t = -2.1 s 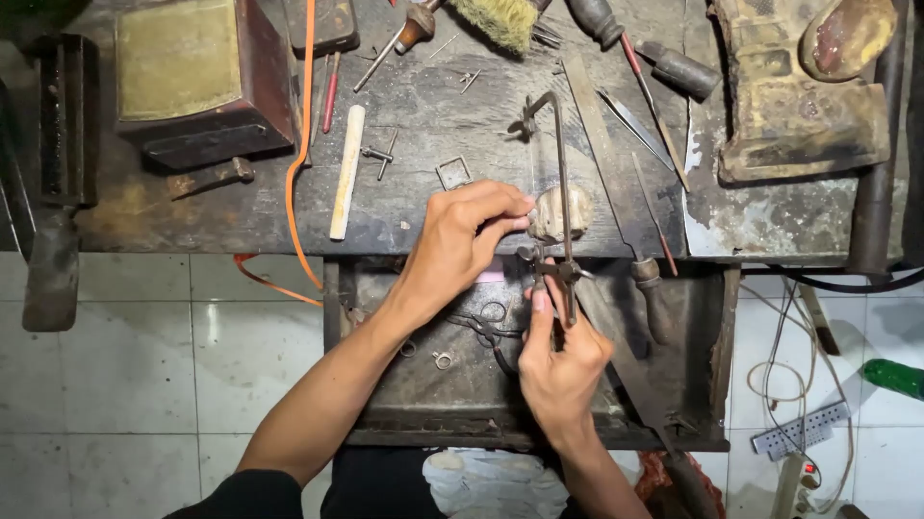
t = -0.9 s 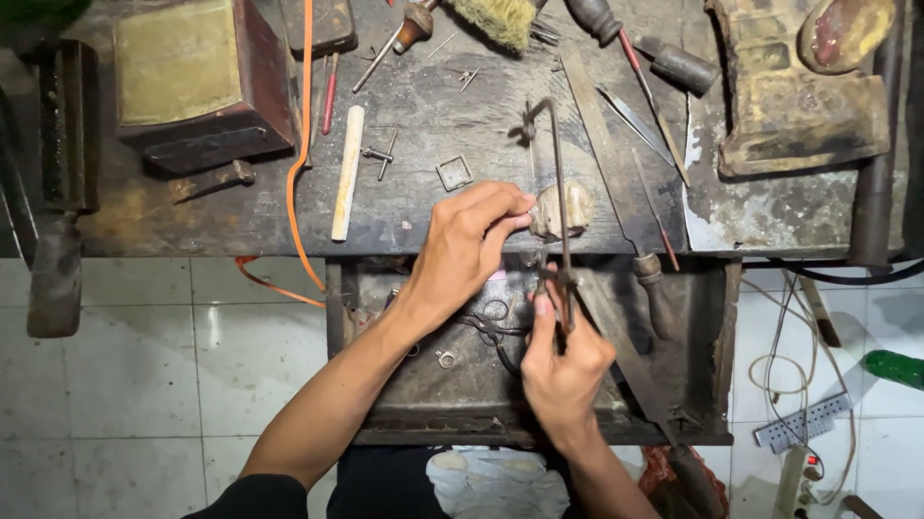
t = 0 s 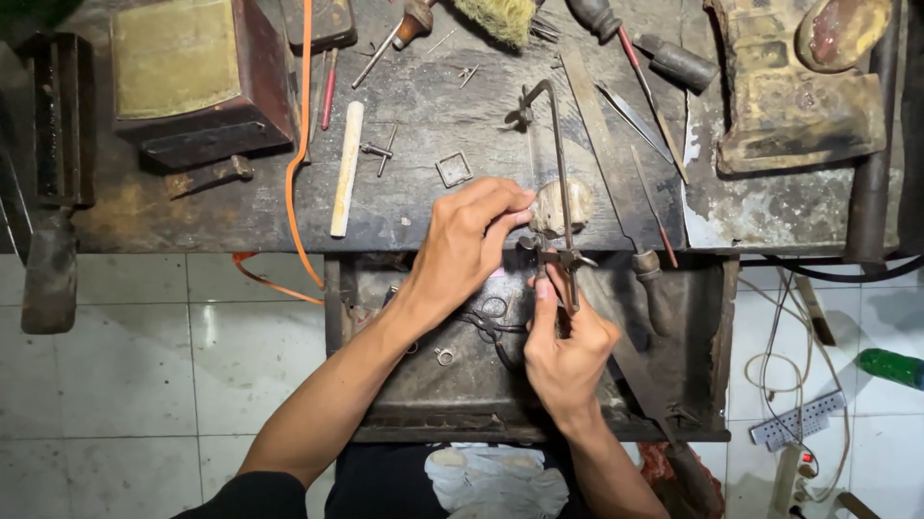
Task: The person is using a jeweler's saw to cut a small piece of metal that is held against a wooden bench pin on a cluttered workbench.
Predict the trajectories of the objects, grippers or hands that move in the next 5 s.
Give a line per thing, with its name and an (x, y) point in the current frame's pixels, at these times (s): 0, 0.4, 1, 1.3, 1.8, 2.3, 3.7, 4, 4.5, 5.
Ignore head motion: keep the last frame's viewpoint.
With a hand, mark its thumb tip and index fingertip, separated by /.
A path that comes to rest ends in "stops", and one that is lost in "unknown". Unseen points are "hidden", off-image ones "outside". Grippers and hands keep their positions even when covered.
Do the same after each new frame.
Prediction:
jeweler's saw: (566, 213) (563, 274) (568, 213) (564, 216) (577, 256) (566, 215) (577, 219) (558, 277) (572, 219) (560, 280)
right hand: (548, 281)/(547, 263) (537, 324)/(527, 320) (547, 281)/(548, 260) (550, 283)/(543, 265) (549, 318)/(556, 294) (550, 283)/(548, 263) (543, 295)/(549, 269) (530, 346)/(542, 320) (548, 290)/(549, 269) (534, 335)/(528, 322)

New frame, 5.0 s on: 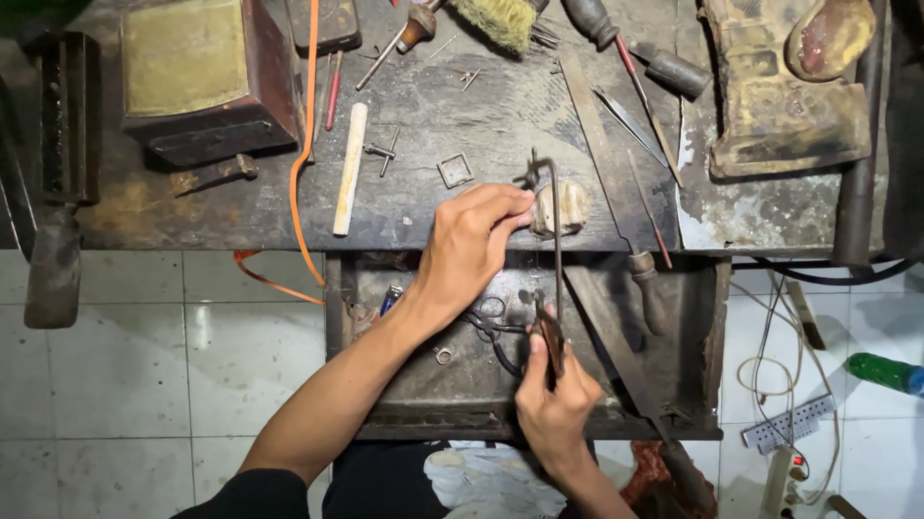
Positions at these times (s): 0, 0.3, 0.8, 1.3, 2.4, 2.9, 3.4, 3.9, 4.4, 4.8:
jeweler's saw: (559, 277) (641, 225) (706, 187) (695, 176) (567, 225) (567, 221) (567, 220) (560, 257) (570, 217) (573, 211)
small silver ring piece: (531, 211) (529, 206) (563, 258) (563, 260) (534, 213) stops
left hand: (531, 215)/(534, 209) (531, 210)/(537, 190) (563, 260)/(562, 241) (567, 266)/(566, 247) (534, 220)/(534, 204) (528, 215)/(535, 200) stops
right hand: (534, 330)/(527, 319) (547, 297)/(578, 277) (567, 267)/(602, 240) (576, 267)/(608, 238) (558, 308)/(550, 307) (549, 296)/(549, 275) (544, 297)/(546, 272) (542, 332)/(547, 306) (551, 296)/(552, 271) (553, 289)/(555, 261)

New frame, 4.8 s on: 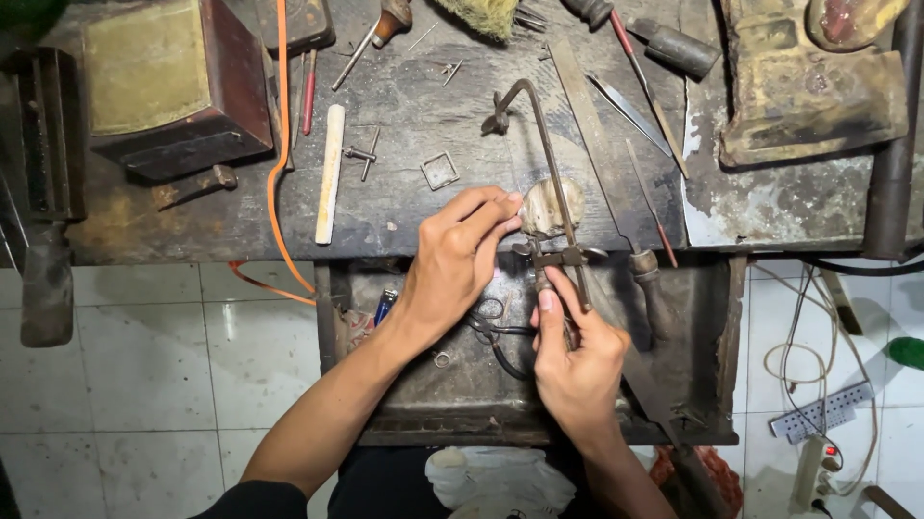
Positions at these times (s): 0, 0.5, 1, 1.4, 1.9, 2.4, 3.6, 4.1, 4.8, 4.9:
jeweler's saw: (564, 213) (558, 252) (570, 220) (569, 214) (563, 214) (590, 265) (569, 214) (569, 279) (563, 210) (564, 210)
right hand: (545, 298)/(548, 268) (537, 335)/(542, 307) (545, 307)/(550, 277) (547, 302)/(549, 273) (543, 304)/(547, 274) (556, 343)/(563, 315) (546, 300)/(549, 270) (544, 356)/(549, 325) (544, 299)/(547, 269) (544, 299)/(547, 269)

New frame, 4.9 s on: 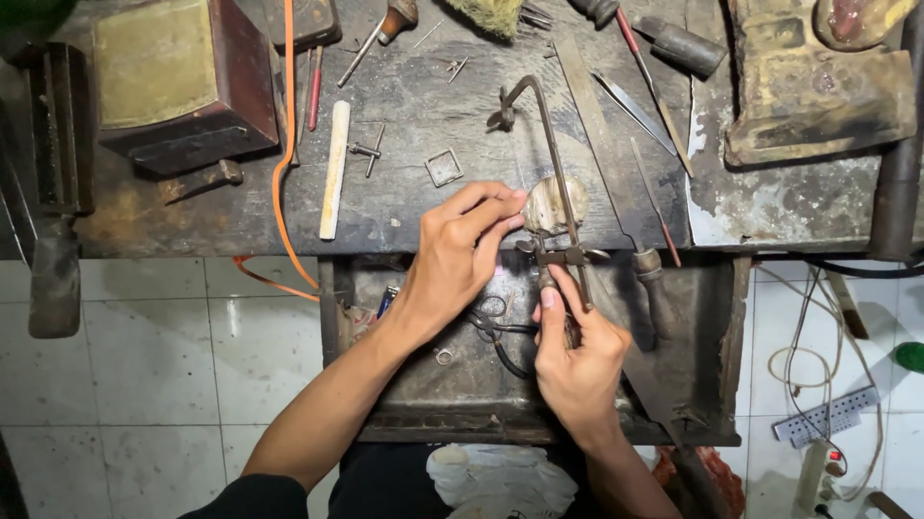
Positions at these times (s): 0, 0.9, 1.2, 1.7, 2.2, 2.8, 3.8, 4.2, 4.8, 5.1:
jeweler's saw: (567, 208) (585, 265) (584, 212) (598, 209) (596, 207) (607, 242) (566, 273) (575, 220) (567, 227) (581, 273)
right hand: (547, 296)/(550, 266) (557, 345)/(559, 317) (550, 301)/(550, 273) (559, 292)/(549, 262) (558, 293)/(551, 261) (565, 332)/(568, 302) (544, 347)/(550, 320) (551, 309)/(556, 278) (547, 315)/(551, 285) (547, 349)/(554, 323)

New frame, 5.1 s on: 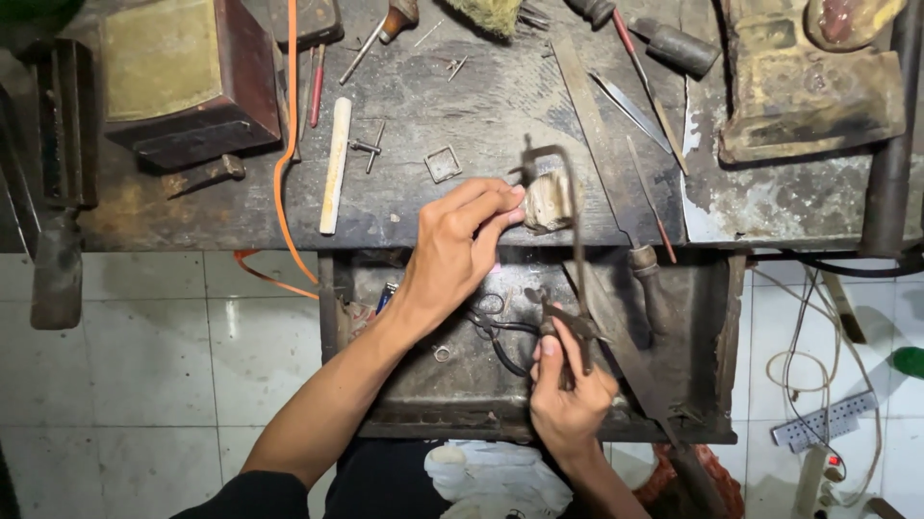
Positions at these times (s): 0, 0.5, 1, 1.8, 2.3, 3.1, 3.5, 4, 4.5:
jeweler's saw: (579, 268) (572, 206) (569, 219) (712, 154) (680, 126) (691, 134) (693, 137) (678, 183) (609, 205)
small silver ring piece: (523, 205) (524, 204) (524, 204) (527, 252) (528, 243) (535, 246) (533, 248) (534, 210) (559, 198)
left hand: (521, 214)/(523, 202) (518, 210)/(522, 206) (525, 209)/(523, 212) (514, 243)/(536, 242) (514, 248)/(523, 228) (522, 254)/(529, 228) (524, 257)/(525, 229) (538, 225)/(523, 217) (553, 205)/(558, 185)
right hand: (545, 343)/(552, 317) (546, 289)/(549, 261) (546, 297)/(544, 272) (552, 267)/(601, 223) (532, 254)/(572, 211) (533, 259)/(581, 215) (536, 262)/(588, 213) (588, 301)/(651, 247) (587, 291)/(583, 260)

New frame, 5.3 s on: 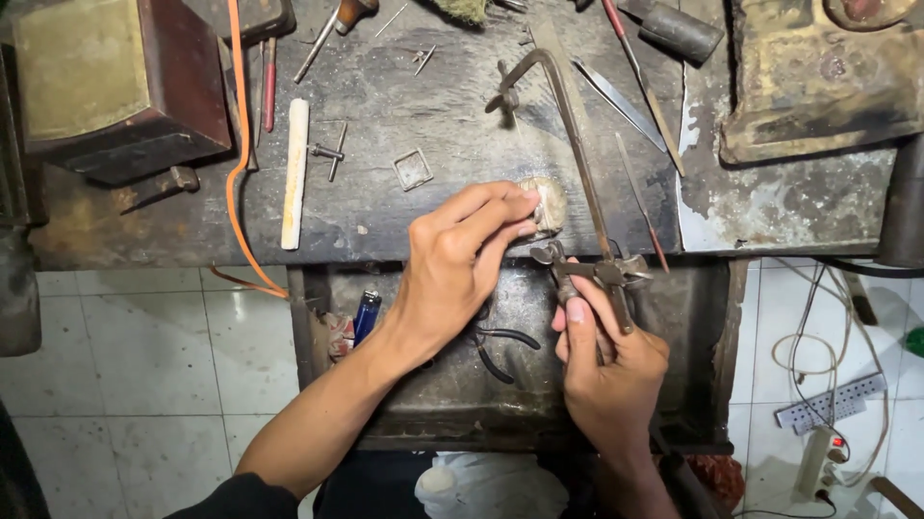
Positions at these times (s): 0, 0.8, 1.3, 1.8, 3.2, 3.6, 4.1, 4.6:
jeweler's saw: (595, 205) (601, 287) (600, 202) (589, 261) (617, 271) (597, 206) (594, 206) (615, 266)
left hand: (532, 221)/(535, 203) (531, 220)/(530, 212) (528, 222)/(533, 209) (530, 222)/(532, 211) (530, 223)/(528, 218) (537, 223)/(535, 222) (536, 223)/(534, 222) (530, 223)/(524, 225)
right hand: (574, 304)/(568, 279) (576, 371)/(575, 341) (571, 306)/(566, 278) (565, 344)/(570, 314) (577, 351)/(583, 324) (577, 300)/(566, 273) (575, 299)/(565, 273) (580, 345)/(582, 315)

